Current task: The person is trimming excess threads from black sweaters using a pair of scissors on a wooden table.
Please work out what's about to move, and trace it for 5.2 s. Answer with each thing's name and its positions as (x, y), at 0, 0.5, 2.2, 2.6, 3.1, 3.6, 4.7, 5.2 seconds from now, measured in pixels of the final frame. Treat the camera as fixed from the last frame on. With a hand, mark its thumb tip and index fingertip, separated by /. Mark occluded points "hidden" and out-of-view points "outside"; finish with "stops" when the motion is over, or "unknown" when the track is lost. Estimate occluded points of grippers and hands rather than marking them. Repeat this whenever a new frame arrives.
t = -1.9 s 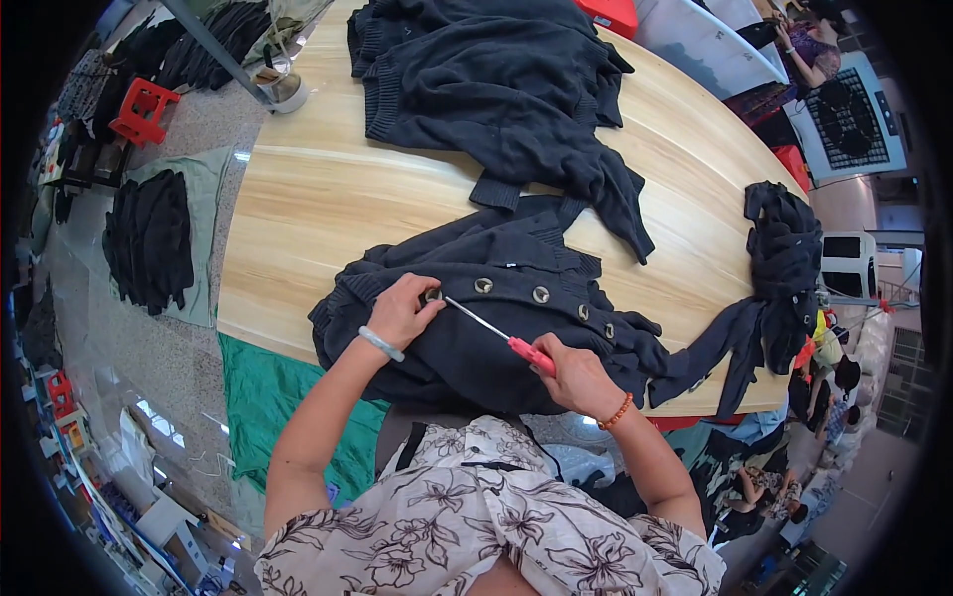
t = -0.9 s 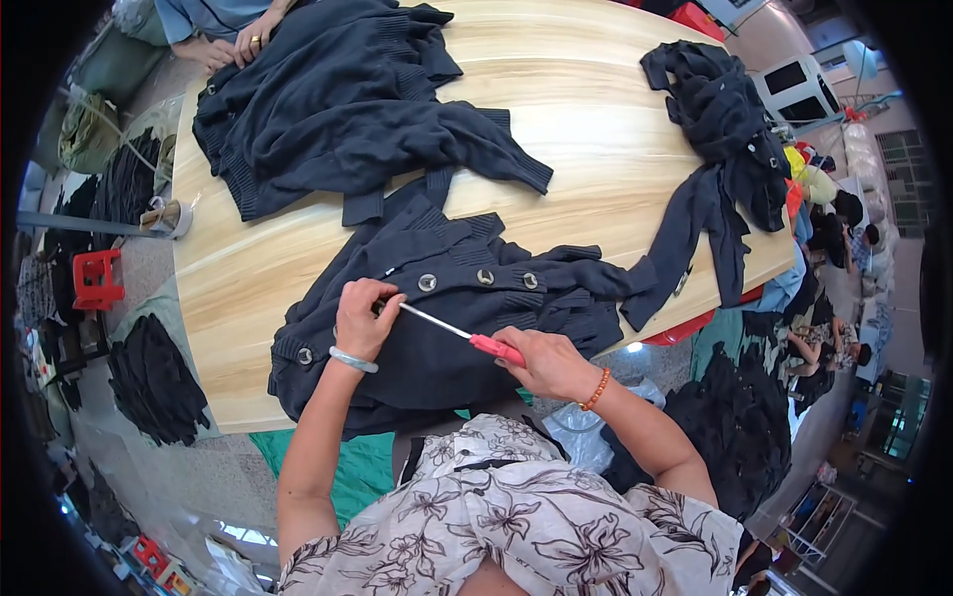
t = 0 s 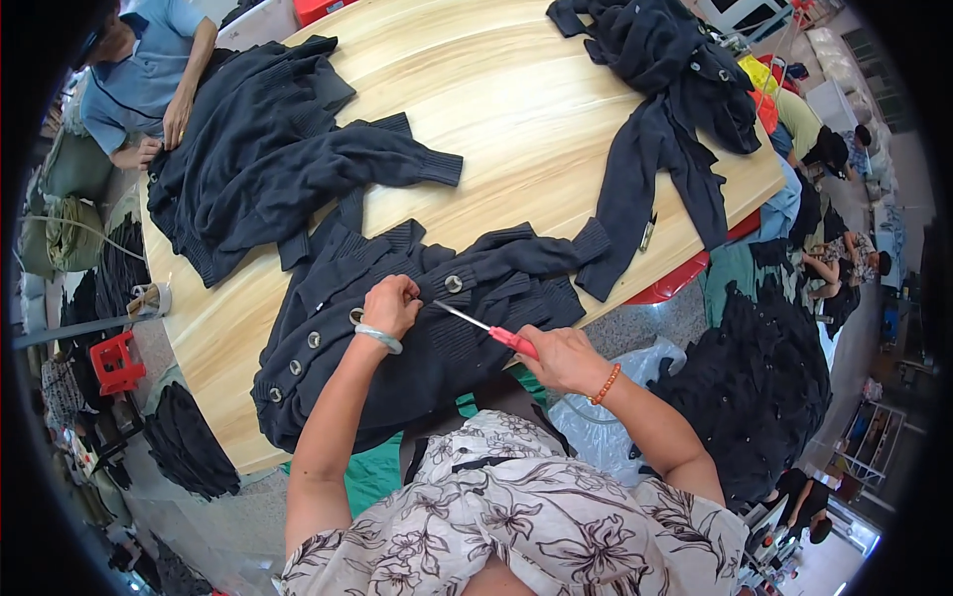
red air blow gun with metal nozzle: (506, 338) (548, 333) (464, 367) (489, 370) (501, 388) (583, 259) (521, 129) (399, 367)
black buttoned sweater: (417, 335) (405, 335) (355, 346) (358, 345) (357, 344) (377, 361) (359, 367) (397, 350)
left hand: (416, 302)/(413, 291) (460, 291)/(458, 279) (320, 412)/(318, 391) (290, 405)/(289, 399) (280, 375)/(279, 371) (276, 334)/(274, 331) (336, 456)/(325, 445) (330, 432)/(322, 429)
right hand: (520, 358)/(525, 339) (558, 352)/(562, 335) (467, 384)/(471, 368) (474, 390)/(495, 377) (475, 404)/(481, 393) (522, 294)/(529, 289) (491, 173)/(490, 170) (386, 401)/(392, 369)

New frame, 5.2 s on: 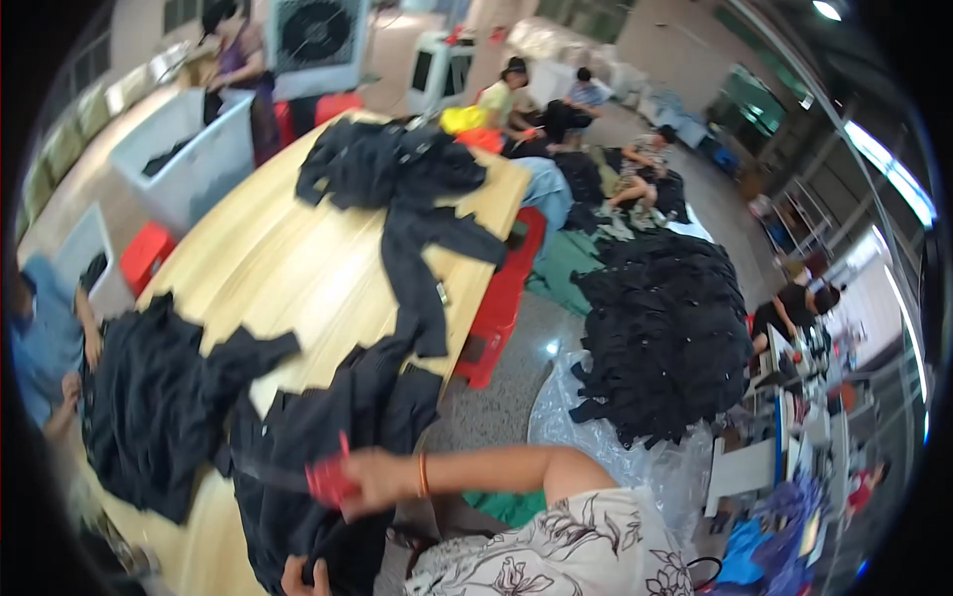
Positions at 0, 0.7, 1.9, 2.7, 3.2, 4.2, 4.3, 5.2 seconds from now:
red air blow gun with metal nozzle: (329, 480) (325, 457) (340, 521) (388, 357) (316, 346) (354, 430) (343, 482) (343, 504)
black buttoned sweater: (320, 469) (313, 484) (323, 467) (318, 485) (323, 487) (320, 482) (316, 497) (322, 507)
left hand: (321, 566)/(315, 570) (304, 550)/(282, 534) (366, 554)/(331, 528) outside (264, 586)/(257, 583) (363, 427)/(331, 404) (364, 426)/(332, 404) (317, 576)/(308, 577)
right hand: (339, 511)/(326, 485) (352, 475)/(357, 454) (353, 542)/(357, 526) (407, 377)/(379, 376) (328, 348)/(339, 343) (371, 420)/(366, 412) (359, 463)/(353, 455) (356, 497)/(335, 499)

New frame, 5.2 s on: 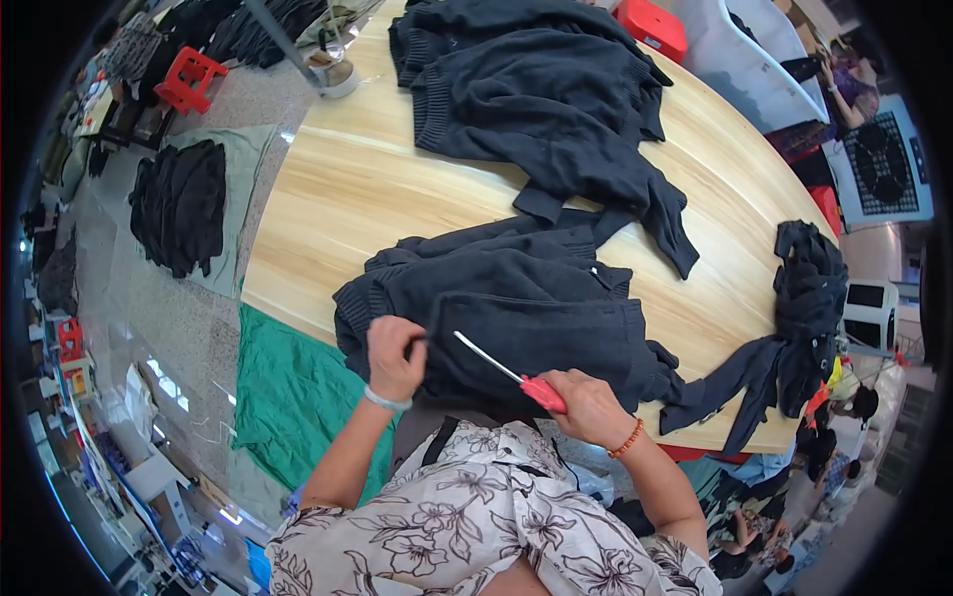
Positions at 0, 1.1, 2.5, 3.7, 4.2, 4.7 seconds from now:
red air blow gun with metal nozzle: (539, 392) (582, 412) hidden (551, 392) (530, 399) (656, 322)
black buttoned sweater: (506, 335) (516, 322) (676, 137) (558, 101) stops
black buttoned sweater: hidden hidden (595, 342) (477, 321) (475, 314) (499, 325)
left hand: (424, 345)/(422, 338) (420, 300)/(369, 269) (568, 0)/(579, 1) (367, 369)/(359, 374) (347, 336)/(355, 338) (370, 258)/(372, 256)
right hand: (550, 407)/(543, 383) (588, 423)/(581, 402) (792, 244)/(803, 217) (555, 413)/(563, 401) (537, 424)/(547, 407) (642, 341)/(647, 350)

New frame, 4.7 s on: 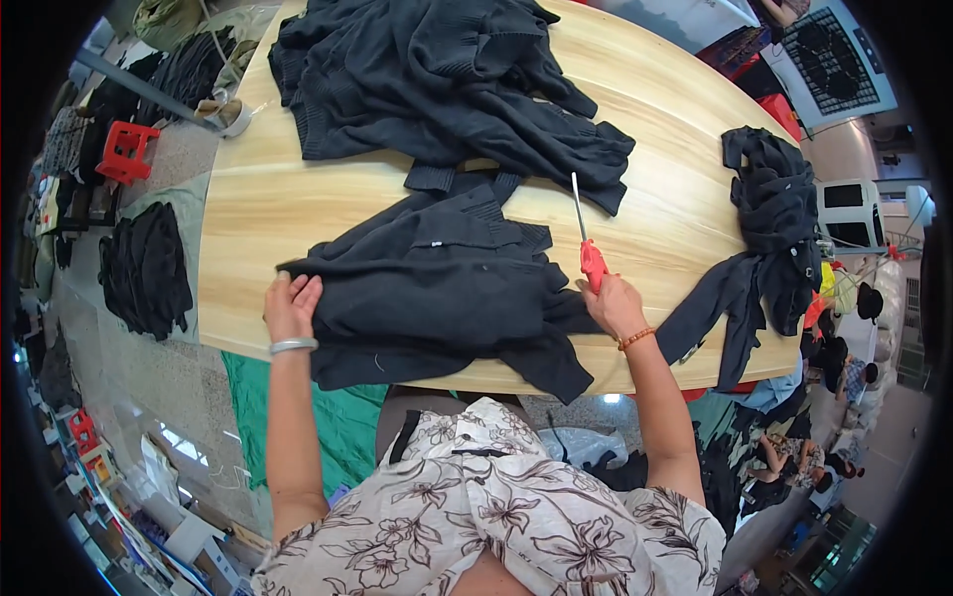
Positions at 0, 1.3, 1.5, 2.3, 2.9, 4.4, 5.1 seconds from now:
red air blow gun with metal nozzle: (593, 264) (583, 342) (498, 322) (407, 332) (457, 187) (467, 185) (457, 195)
black buttoned sweater: (432, 305) (430, 277) (404, 289) (427, 291) (413, 294) stops
left hand: (285, 273)/(291, 270) (515, 316)/(527, 277) (511, 318)/(524, 280) (331, 278)/(313, 255) (311, 311)/(302, 289) (362, 362)/(360, 351) (283, 284)/(278, 272)
right hand: (581, 287)/(592, 296) (578, 360)/(590, 356) (510, 344)/(522, 332) (430, 348)/(439, 335) (474, 205)/(477, 196) (462, 206)/(487, 204) (480, 214)/(480, 210)

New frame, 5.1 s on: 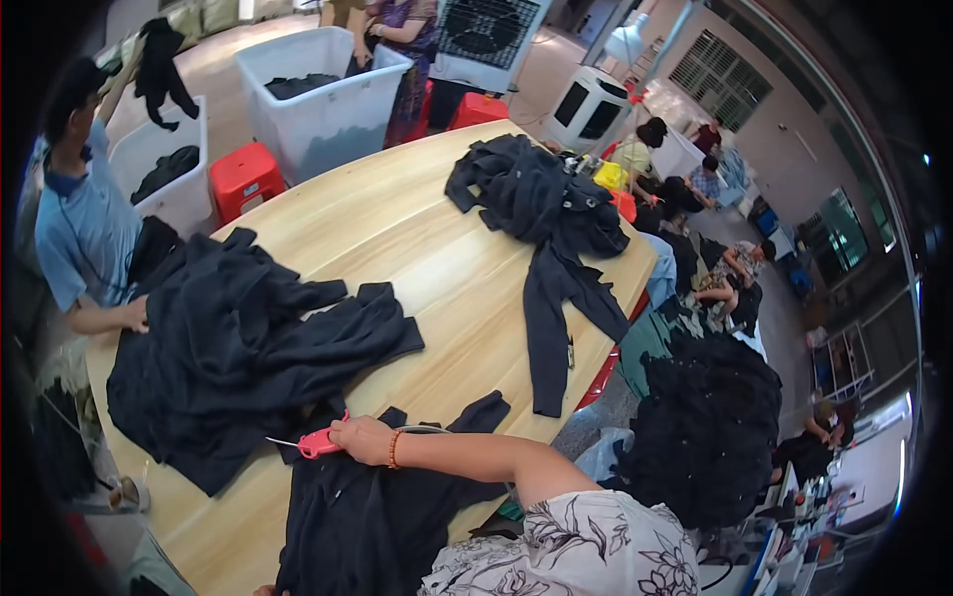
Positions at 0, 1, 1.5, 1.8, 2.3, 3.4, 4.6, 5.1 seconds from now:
red air blow gun with metal nozzle: (317, 443) (436, 498) (415, 520) (436, 510) (461, 494) (501, 468) (521, 452) (489, 469)
black buttoned sweater: (365, 521) (359, 508) (362, 511) (358, 506) (358, 502) (364, 496) (371, 492) (359, 497)
left hand: (284, 592)/(272, 587) (326, 560)/(315, 559) (339, 551)/(327, 545) (357, 538)/(340, 532) (375, 511)/(357, 500) (408, 456)/(400, 441) (354, 511)/(332, 513) (315, 571)/(313, 577)
right hand: (343, 440)/(340, 437) (453, 500)/(442, 487) (433, 521)/(413, 511) (455, 511)/(442, 501) (473, 499)/(464, 486) (509, 475)/(508, 465) (525, 460)/(516, 451) (497, 473)/(487, 467)

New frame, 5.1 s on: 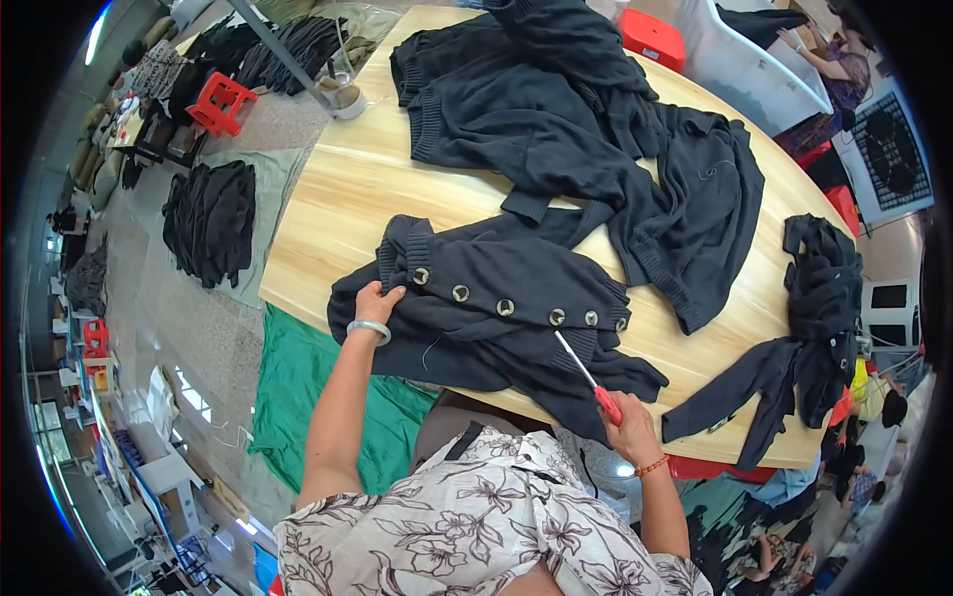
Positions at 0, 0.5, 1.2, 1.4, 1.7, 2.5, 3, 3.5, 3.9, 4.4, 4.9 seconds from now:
red air blow gun with metal nozzle: (606, 402) (590, 410) (606, 296) (609, 263) (610, 215) (544, 296) (646, 300) (723, 319) (644, 401) (525, 384) (557, 388)
black buttoned sweater: (506, 298) (515, 290) (515, 235) (596, 117) (543, 109) stops
black buttoned sweater: (439, 358) (439, 358) (439, 358) (439, 358) (439, 358) (487, 346) (539, 350) (587, 337) (531, 330) (525, 322) (527, 323)
left hand: (405, 286)/(397, 288) (430, 257)/(395, 246) (434, 168)/(442, 124) (421, 17)/(432, 14) (395, 88)/(385, 82) (399, 369)/(408, 344) (408, 344)/(418, 319) (436, 262)/(450, 252) (444, 334)/(455, 314) (445, 324)/(444, 313) (494, 335)/(494, 316)
right hand: (605, 411)/(607, 399) (590, 423)/(589, 407) (601, 326)/(605, 290) (700, 246)/(702, 217) (612, 234)/(633, 239) (537, 321)/(550, 310) (633, 328)/(645, 316) (719, 342)/(727, 319) (649, 423)/(653, 409) (532, 399)/(546, 386) (559, 402)/(569, 389)

